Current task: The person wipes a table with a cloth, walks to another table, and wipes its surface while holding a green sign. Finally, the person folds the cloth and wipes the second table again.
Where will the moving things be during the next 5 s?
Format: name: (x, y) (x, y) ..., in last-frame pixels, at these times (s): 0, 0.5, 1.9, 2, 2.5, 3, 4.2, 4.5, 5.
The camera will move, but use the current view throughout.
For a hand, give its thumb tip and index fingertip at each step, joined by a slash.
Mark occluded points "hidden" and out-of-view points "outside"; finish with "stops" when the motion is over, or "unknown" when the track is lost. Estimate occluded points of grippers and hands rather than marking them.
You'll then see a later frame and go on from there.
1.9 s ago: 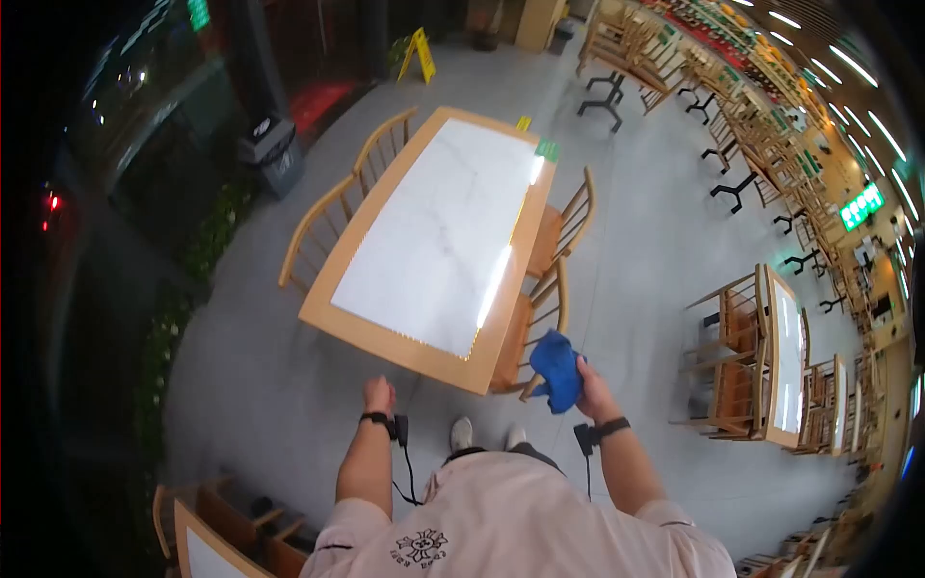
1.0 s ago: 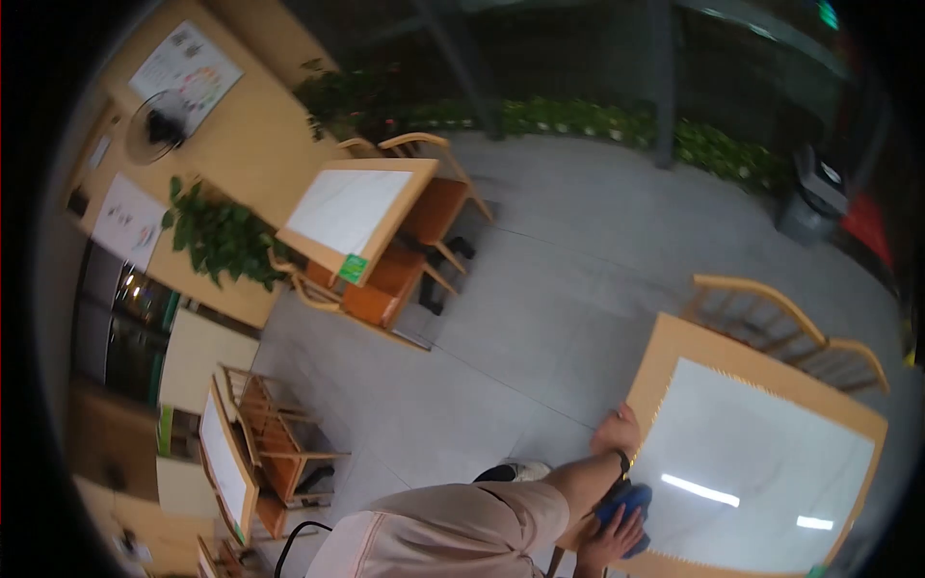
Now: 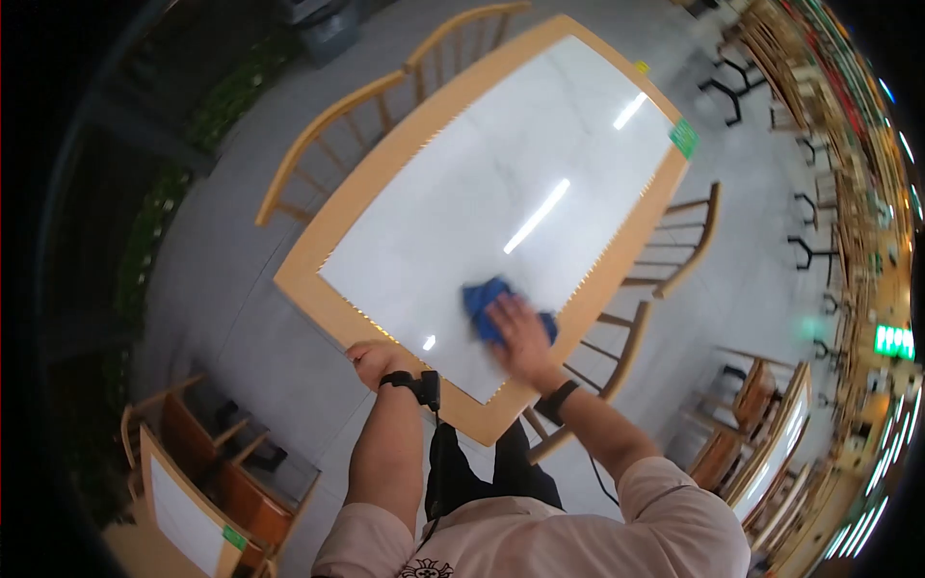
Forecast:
blue cloth: (500, 311) (567, 275) (596, 242) (620, 212) (552, 267) (472, 395) (514, 318) (467, 391) (520, 265)
left hand: (351, 349)/(367, 356) (350, 350)/(373, 358) (346, 355)/(376, 361) (346, 354)/(373, 365) (350, 353)/(377, 358) (350, 351)/(377, 358) (375, 331)/(371, 342) (339, 322)/(340, 323) (286, 280)/(302, 293)
right hand: (495, 344)/(490, 306) (577, 302)/(571, 271) (595, 267)/(606, 236) (611, 227)/(629, 205) (540, 292)/(556, 257) (473, 419)/(472, 386) (502, 344)/(521, 310) (452, 416)/(467, 383) (509, 288)/(531, 254)

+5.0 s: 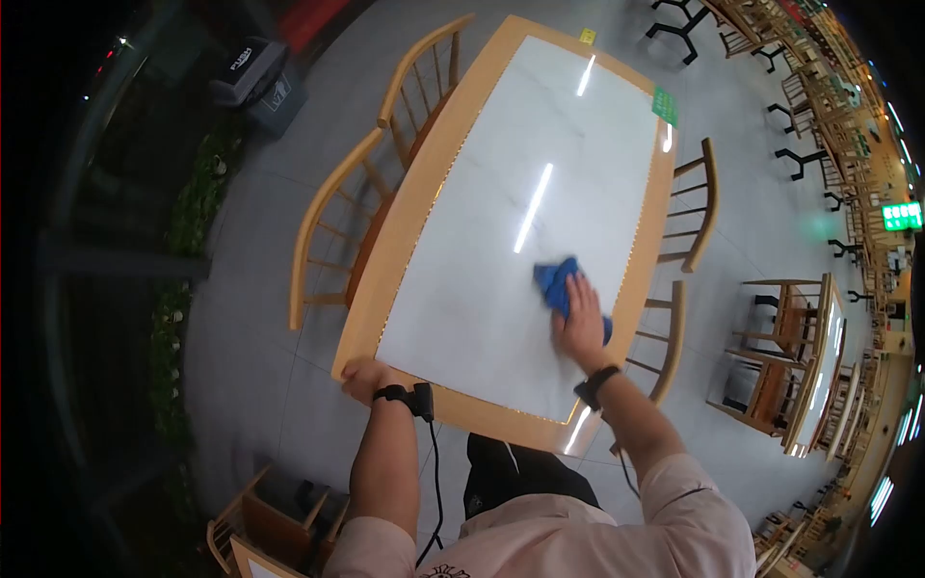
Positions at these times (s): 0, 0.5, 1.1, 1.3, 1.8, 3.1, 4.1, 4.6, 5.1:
blue cloth: (564, 289) (550, 168) (476, 406) (486, 409) (566, 201) (450, 303) (348, 352) (466, 406) (521, 199)
left hand: (345, 374)/(361, 379) (343, 371)/(361, 380) (346, 373)/(360, 380) (345, 373)/(361, 379) (361, 376)/(366, 377) (317, 345)/(342, 351) (306, 355)/(331, 342) (336, 338)/(338, 346) (337, 340)/(341, 354)
right hand: (559, 312)/(571, 276) (541, 186)/(555, 158) (478, 432)/(476, 396) (488, 430)/(488, 397) (553, 218)/(575, 192) (450, 328)/(455, 287) (353, 377)/(340, 340) (467, 429)/(468, 394) (515, 219)/(533, 187)

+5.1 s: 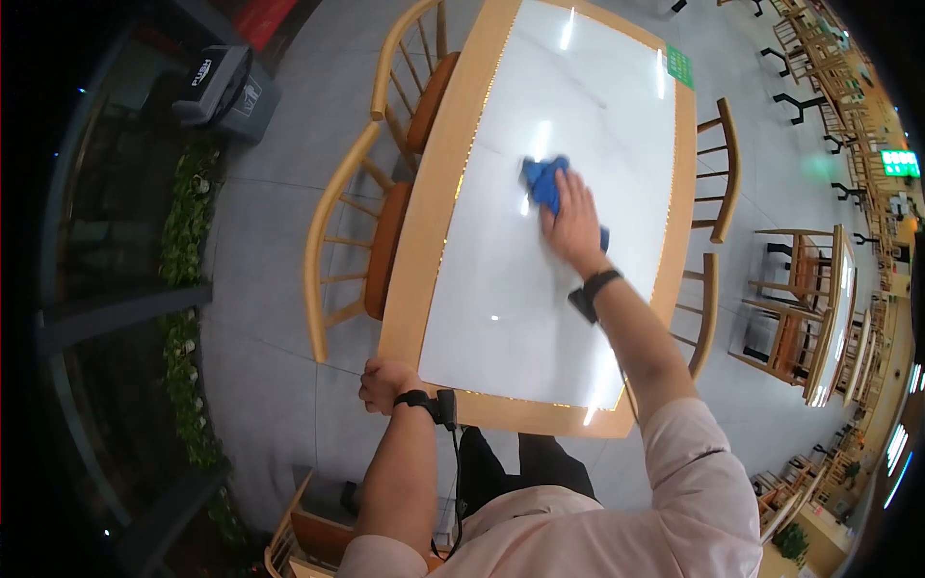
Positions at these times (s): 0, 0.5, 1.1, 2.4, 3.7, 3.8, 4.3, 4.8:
blue cloth: (551, 186) (512, 185) (517, 408) (545, 409) (622, 376) (616, 400) (664, 302) (679, 215)
left hand: (370, 365)/(375, 375) (372, 364)/(377, 374) (372, 371)/(378, 382) (371, 365)/(378, 373) (355, 358)/(348, 361) (401, 326)/(391, 328) (465, 261)/(453, 265) (439, 265)/(429, 272)
right hand: (545, 208)/(562, 172) (508, 211)/(519, 172) (516, 427)/(523, 394) (534, 430)/(543, 397) (603, 396)/(630, 368) (595, 419)/(625, 395) (644, 313)/(672, 290) (662, 222)/(685, 206)

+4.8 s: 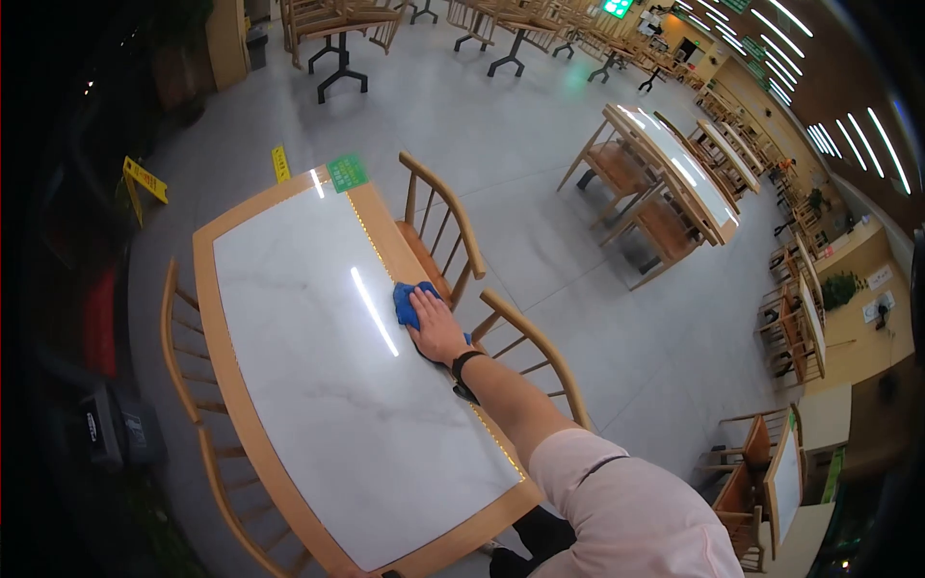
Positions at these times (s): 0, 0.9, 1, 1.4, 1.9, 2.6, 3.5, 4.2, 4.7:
blue cloth: (416, 305) (523, 462) (515, 462) (434, 405) (394, 343) (464, 489) (375, 396) (405, 451) (438, 522)
left hand: (322, 483)/(324, 491) (352, 511)/(354, 517) (350, 512)/(353, 519) (332, 530)/(340, 537) (336, 566)/(348, 572) unknown
right hand: (408, 326)/(415, 292) (512, 483)/(521, 453) (507, 485)/(514, 454) (433, 431)/(428, 397) (387, 362)/(385, 330) (464, 511)/(457, 484) (374, 423)/(361, 387) (408, 477)/(394, 442) (450, 545)/(425, 524)

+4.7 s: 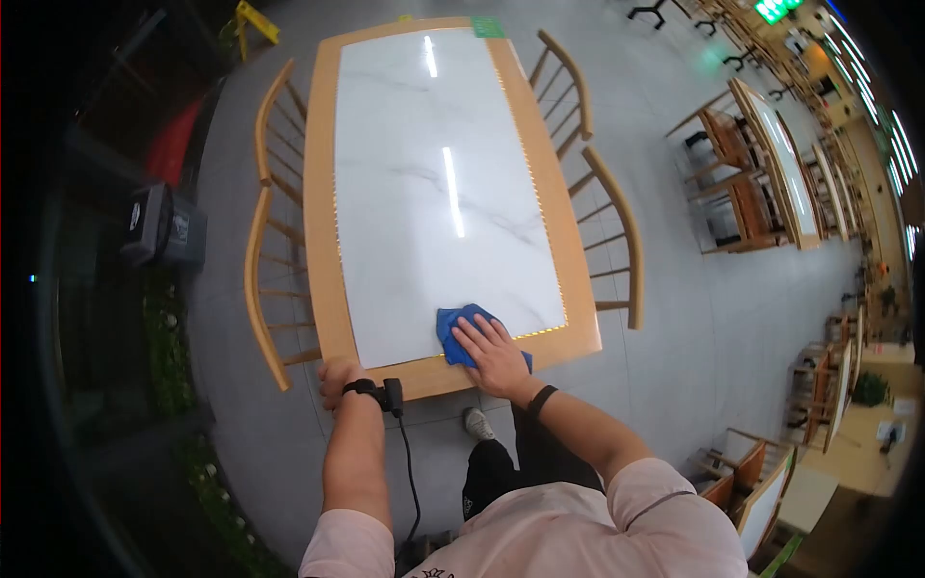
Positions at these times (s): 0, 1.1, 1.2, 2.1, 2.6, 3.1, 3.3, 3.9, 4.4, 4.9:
blue cloth: (468, 334) (390, 151) (371, 181) (470, 285) (452, 136) (474, 180) (505, 251) (538, 243) (523, 135) (543, 217)
left hand: (327, 365)/(342, 375) (330, 380)/(340, 394) (327, 377)/(337, 391) (324, 370)/(335, 382) (323, 378)/(338, 392) (327, 375)/(338, 388) (328, 368)/(337, 378) (324, 369)/(336, 381) (325, 382)/(336, 391) (325, 371)/(340, 372)
right hand: (467, 367)/(456, 328) (378, 168)/(386, 140) (367, 205)/(365, 169) (475, 314)/(461, 276) (445, 154)/(447, 126) (468, 201)/(470, 169) (497, 278)/(500, 241) (534, 269)/(536, 233) (515, 149)/(524, 124) (535, 239)/(545, 207)

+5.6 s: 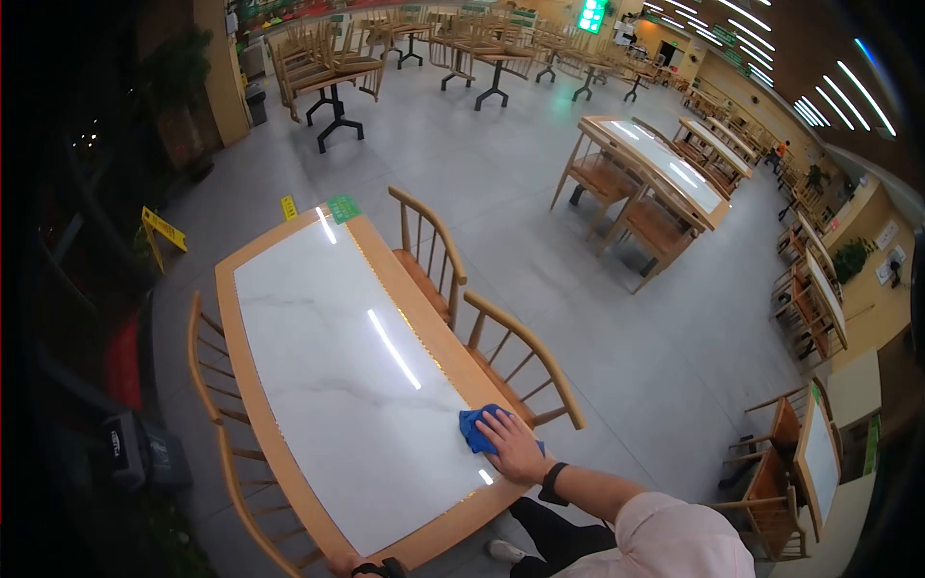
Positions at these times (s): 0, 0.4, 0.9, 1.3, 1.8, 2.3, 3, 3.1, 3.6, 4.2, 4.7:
blue cloth: (484, 429) (423, 353) (423, 350) (489, 437) (474, 421) (407, 336) (442, 390) (467, 418) (484, 434) (401, 311) (392, 378)
left hand: (330, 541)/(342, 540) (317, 541)/(328, 542) (332, 552)/(341, 555) (337, 560)/(343, 563) (334, 565)/(343, 568) (342, 575)/outside (339, 559)/(345, 564) (341, 556)/(346, 563) (332, 567)/(347, 566) (338, 574)/outside (337, 566)/(351, 570)
right hand: (488, 454)/(479, 422) (423, 374)/(418, 344) (422, 370)/(420, 341) (488, 459)/(484, 430) (476, 443)/(468, 414) (405, 353)/(402, 326) (443, 412)/(438, 382) (466, 441)/(460, 411) (491, 456)/(480, 426) (400, 327)/(398, 301) (396, 402)/(388, 371)

